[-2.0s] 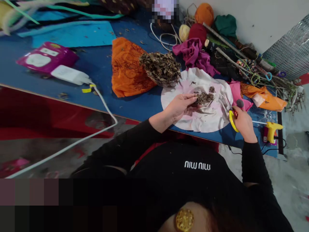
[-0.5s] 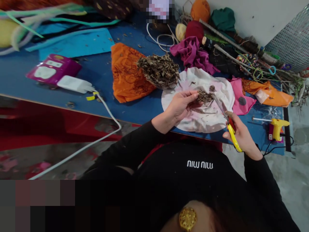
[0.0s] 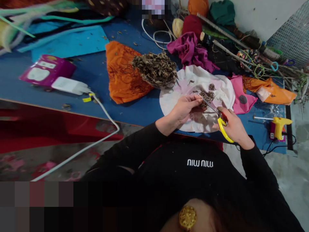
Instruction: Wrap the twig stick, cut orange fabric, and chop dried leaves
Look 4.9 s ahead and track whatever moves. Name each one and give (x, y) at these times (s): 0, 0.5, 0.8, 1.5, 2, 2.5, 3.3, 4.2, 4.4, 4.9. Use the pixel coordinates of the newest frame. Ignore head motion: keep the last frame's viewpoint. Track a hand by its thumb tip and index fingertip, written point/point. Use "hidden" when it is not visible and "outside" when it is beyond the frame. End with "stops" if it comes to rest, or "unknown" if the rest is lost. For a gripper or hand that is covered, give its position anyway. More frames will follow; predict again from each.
red and yellow handled scissors: (218, 115) (215, 113) (214, 112) (218, 114) (216, 115) (213, 113) (211, 110) (239, 104) stops
left hand: (204, 100)/(202, 101) (201, 99)/(199, 100) (201, 101)/(199, 102) (198, 96)/(200, 96) (200, 103)/(203, 102) (199, 99)/(202, 100) (199, 102)/(202, 102) (194, 93)/(197, 89) (196, 95)/(198, 91) (198, 97)/(201, 93)
right hand: (211, 123)/(215, 109) (217, 119)/(213, 110) (215, 118)/(213, 108) (214, 121)/(217, 108) (211, 119)/(215, 108) (214, 118)/(213, 107) (212, 114)/(212, 103) (265, 90)/(261, 90) (274, 83)/(274, 83) (274, 80)/(277, 80)

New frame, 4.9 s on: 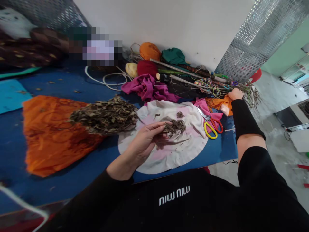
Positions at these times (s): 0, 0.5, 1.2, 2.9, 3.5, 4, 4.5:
large black iron scissors: hidden hidden hidden hidden (226, 81) (231, 75) (237, 67)
black floral fabric: (207, 86) (207, 86) (207, 86) (207, 86) (211, 81) (214, 76) (218, 69)
long twig stick: (194, 84) (191, 76) (197, 60) (198, 69) (199, 56) (194, 75) (194, 75)
right hand: (231, 94)/(233, 93) (227, 92)/(228, 93) (216, 86)/(215, 87) (218, 98)/(218, 97) (228, 79)/(229, 82) unknown

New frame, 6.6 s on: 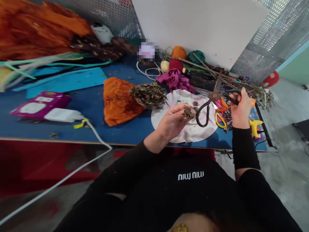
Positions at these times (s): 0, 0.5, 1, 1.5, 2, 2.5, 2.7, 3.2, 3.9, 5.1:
small sprig of dried leaves: (189, 113) (173, 111) (175, 121) (197, 119) (192, 111) (192, 111) (192, 111) (191, 111) (192, 111) (191, 115)
large black iron scissors: (215, 97) (195, 112) (201, 116) (209, 115) (205, 125) (201, 125) (201, 124) (200, 124) (201, 119) (200, 125)
left hand: (191, 113)/(189, 111) (180, 103)/(177, 110) (184, 103)/(180, 118) (199, 116)/(197, 114) (186, 112)/(186, 110) (186, 114)/(185, 114) (188, 115)/(185, 115) (188, 115)/(184, 116) (186, 114)/(185, 113) (139, 73)/(140, 77)
right hand: (243, 87)/(238, 95) (204, 111)/(205, 108) (199, 123)/(203, 113) (202, 118)/(205, 109) (201, 136)/(205, 122) (198, 132)/(200, 123) (199, 130)/(201, 123) (201, 130)/(199, 122) (201, 124)/(202, 118) (174, 110)/(173, 93)

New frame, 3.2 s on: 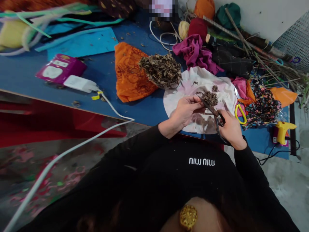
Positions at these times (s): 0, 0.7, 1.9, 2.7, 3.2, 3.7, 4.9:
left hand: (205, 103)/(201, 104) (202, 101)/(201, 100) (152, 37)/(154, 45) (182, 86)/(177, 52) (181, 78)/(180, 67) (181, 82)/(181, 69) (179, 74)/(181, 73)
right hand: (216, 122)/(215, 112) (218, 116)/(220, 108) (189, 94)/(191, 72) (180, 72)/(173, 68) (186, 75)/(180, 69) (189, 83)/(188, 82) (184, 86)/(180, 85)

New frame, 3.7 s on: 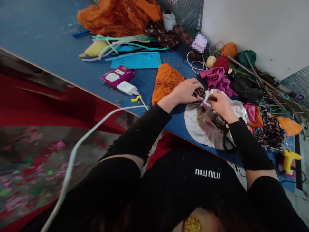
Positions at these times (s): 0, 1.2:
right hand: (207, 102)/(206, 101) (203, 103)/(199, 101)

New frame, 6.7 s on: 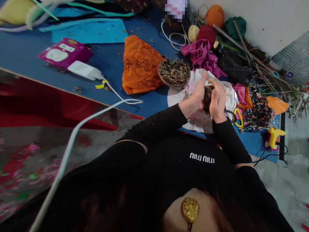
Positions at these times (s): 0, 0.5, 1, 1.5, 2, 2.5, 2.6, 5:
large black iron scissors: (230, 115) (230, 115) (230, 115) (230, 115) (230, 115) (216, 118) (216, 119) (216, 111)
clump of dried leaves: (208, 97) (207, 99) (207, 101) (208, 100) (208, 100) (196, 96) (195, 96) (203, 100)
right hand: (215, 90)/(207, 81) (202, 96)/(203, 88) (201, 97)/(202, 97) (211, 94)/(207, 94) (202, 95)/(208, 78) (220, 125)/(223, 111) (219, 126)/(222, 110) (218, 118)/(218, 112)

